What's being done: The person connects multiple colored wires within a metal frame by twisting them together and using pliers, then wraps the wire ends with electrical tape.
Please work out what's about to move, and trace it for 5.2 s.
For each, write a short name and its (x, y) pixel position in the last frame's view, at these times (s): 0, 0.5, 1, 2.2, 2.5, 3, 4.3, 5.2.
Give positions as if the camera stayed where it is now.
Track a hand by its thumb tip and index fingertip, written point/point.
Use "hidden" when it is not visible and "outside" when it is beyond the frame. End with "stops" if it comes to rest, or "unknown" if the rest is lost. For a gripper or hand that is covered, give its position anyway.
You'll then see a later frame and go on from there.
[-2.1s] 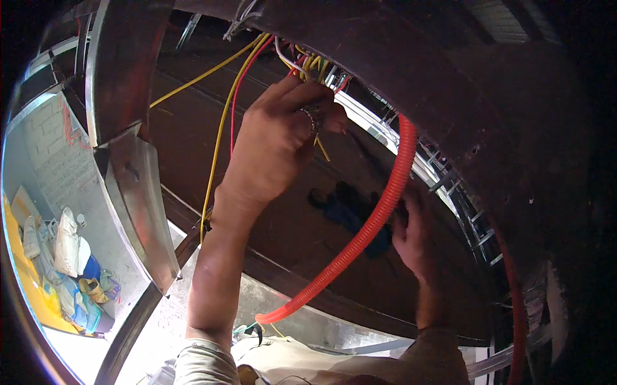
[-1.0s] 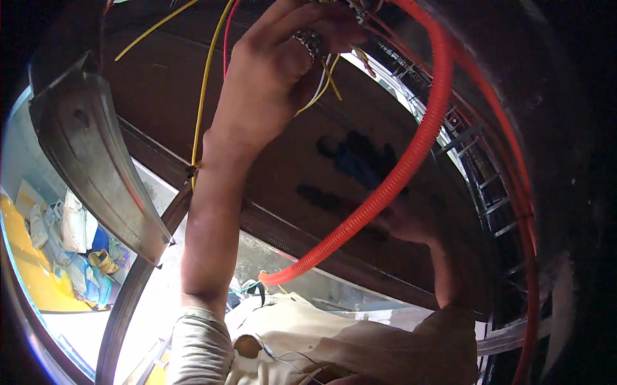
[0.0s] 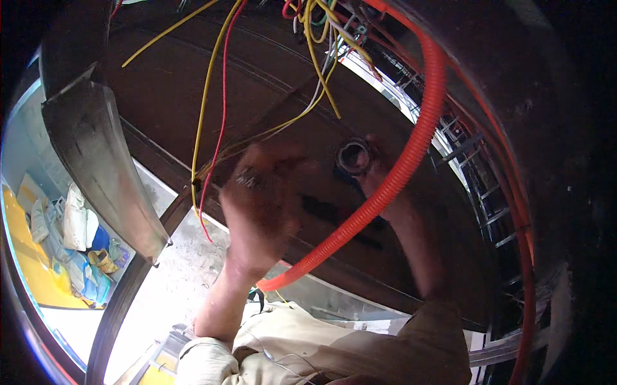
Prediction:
black electrical tape roll: (354, 158) (350, 169) (343, 181) (352, 176) (348, 172) (357, 174) (393, 71) (388, 63)
left hand: (295, 166)/(305, 149) (332, 175)/(333, 165) (328, 174)/(337, 166) (336, 191)/(343, 176) (329, 185)/(333, 176) (331, 187)/(337, 176) (343, 53)/(354, 38) (346, 69)/(381, 42)
right hand: (366, 152)/(357, 143) (349, 180)/(354, 164) (342, 197)/(348, 182) (353, 187)/(360, 169) (351, 192)/(363, 174) (352, 182)/(355, 163) (375, 88)/(363, 89) (374, 70)/(363, 59)

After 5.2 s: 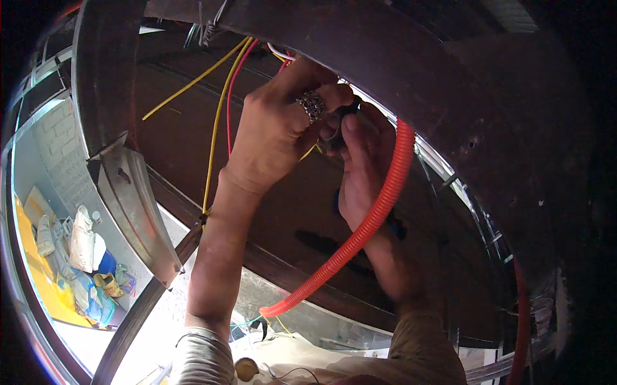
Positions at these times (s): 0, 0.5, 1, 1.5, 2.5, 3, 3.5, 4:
black electrical tape roll: (334, 131) (332, 132) (338, 116) (349, 93) (343, 131) (349, 102) (349, 131) (374, 105)
twisted yellow and white wire bundle: (339, 98) (340, 101) (342, 104) (336, 107) (331, 100) (328, 108) (333, 102) (338, 108)
left hand: (325, 119)/(350, 95) (327, 123)/(353, 96) (323, 117)/(351, 92) (312, 112)/(329, 100) (316, 116)/(332, 97) (315, 120)/(324, 113) (323, 110)/(336, 97) (318, 113)/(329, 106)
right hand: (351, 117)/(343, 106) (352, 116)/(347, 103) (337, 122)/(351, 97) (348, 118)/(361, 94) (336, 161)/(347, 129) (331, 141)/(363, 92) (346, 175)/(362, 134) (365, 147)/(374, 117)

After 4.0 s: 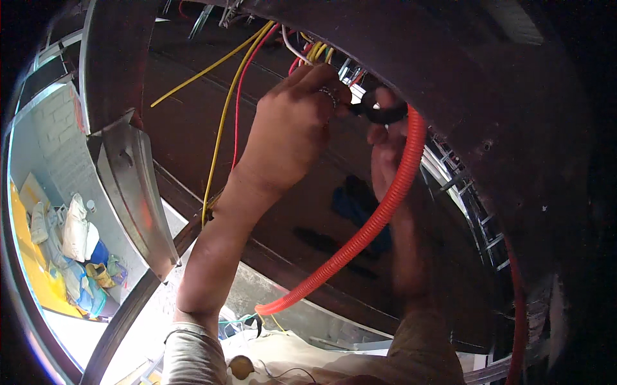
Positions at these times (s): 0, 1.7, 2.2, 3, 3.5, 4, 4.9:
black electrical tape roll: (384, 106) (364, 146) (346, 140) (356, 94) (371, 127) (356, 104) (348, 125)
left hand: (329, 110)/(341, 103) (337, 114)/(342, 109) (342, 118)/(345, 113) (324, 113)/(346, 104) (329, 112)/(348, 98) (336, 106)/(345, 99) (335, 114)/(342, 96)
right hand: (373, 148)/(382, 118) (364, 142)/(363, 125) (360, 129)/(358, 111) (369, 119)/(370, 101) (364, 149)/(364, 129) (350, 125)/(359, 105) (353, 144)/(344, 120)

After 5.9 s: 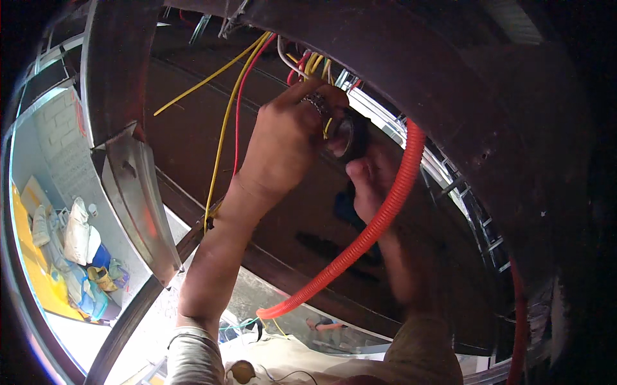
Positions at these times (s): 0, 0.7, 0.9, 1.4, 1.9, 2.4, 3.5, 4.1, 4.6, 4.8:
black electrical tape roll: (348, 136) (355, 96) (361, 101) (341, 133) (348, 128) hidden (337, 130) (347, 122) (372, 112) (348, 139)
twisted yellow and white wire bundle: (339, 108) (339, 108) (337, 105) (339, 108) (341, 108) (338, 116) (341, 111) (343, 121) (340, 111) (345, 110)
left hand: (327, 124)/(340, 106) (323, 111)/(335, 98) (322, 115)/(331, 93) (329, 105)/(330, 94) (350, 121)/(350, 112) (341, 120)/(343, 117) (326, 106)/(334, 87) (330, 120)/(340, 114) (324, 120)/(337, 104) (328, 126)/(350, 106)
right hand: (350, 159)/(346, 142) (369, 117)/(370, 99) (366, 136)/(363, 114) (337, 145)/(347, 129) (333, 143)/(360, 102) (339, 134)/(348, 108) (342, 141)/(354, 118) (340, 130)/(350, 98) (362, 149)/(375, 125) (356, 172)/(364, 145)

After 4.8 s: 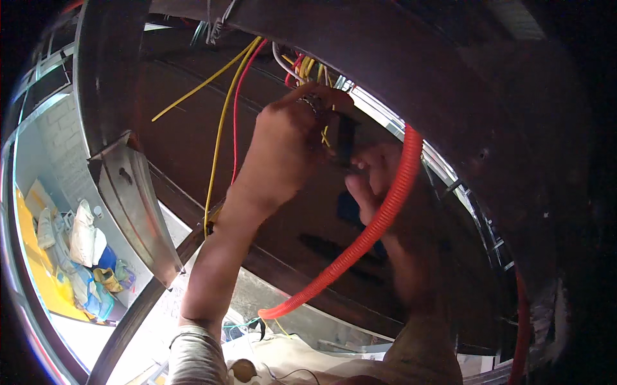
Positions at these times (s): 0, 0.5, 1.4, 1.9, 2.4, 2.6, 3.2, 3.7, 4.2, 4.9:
black electrical tape roll: (343, 141) (348, 143) (357, 147) (375, 107) (348, 146) (344, 114) (353, 137) (350, 97) (346, 132) hidden
twisted yellow and white wire bundle: (339, 112) (335, 126) (344, 118) (345, 118) (347, 115) (330, 119) (339, 111) (337, 110) (334, 107) (318, 81)
left hand: (323, 128)/(344, 107) (332, 127)/(340, 117) (322, 123)/(339, 117) (324, 117)/(336, 112) (331, 120)/(339, 110) (322, 120)/(332, 110) (327, 121)/(337, 111) (318, 116)/(330, 105) (327, 109)/(332, 92) (344, 130)/(346, 122)
right hand: (352, 174)/(360, 146) (330, 142)/(341, 109) (352, 169)/(365, 135) (361, 141)/(374, 109) (365, 158)/(361, 132) (345, 134)/(354, 109) (353, 167)/(357, 147) (350, 123)/(352, 107) (350, 156)/(353, 140) (329, 139)/(339, 124)

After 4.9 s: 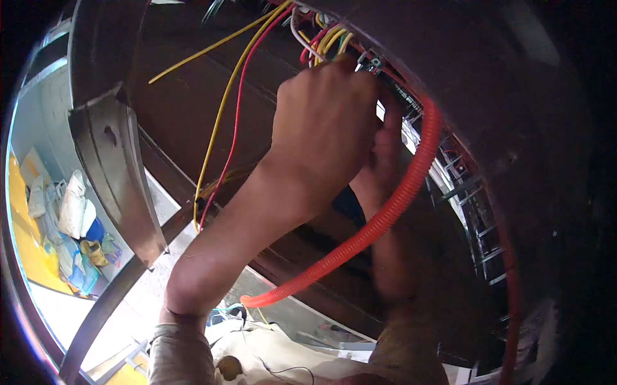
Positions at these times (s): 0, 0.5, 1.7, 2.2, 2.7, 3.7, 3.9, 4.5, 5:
twisted yellow and white wire bundle: (337, 63) (342, 56) (331, 61) (318, 71) (300, 94) (302, 68) (304, 50) (305, 42) (326, 15)
left hand: (358, 117)/(362, 109) (359, 112)/(365, 100) (357, 107)/(368, 85) (335, 104)/(352, 73) (280, 108)/(304, 83) (287, 70)/(299, 53) (281, 54)/(273, 40) (268, 34)/(267, 22) (310, 47)/(278, 24)
right hand: (339, 125)/(351, 112) (360, 107)/(371, 89) (366, 133)/(364, 133) (331, 175)/(332, 168) (362, 121)/(375, 94) (353, 61)/(347, 39) (314, 58)/(331, 40) (304, 66)/(320, 48) (314, 65)/(334, 44)

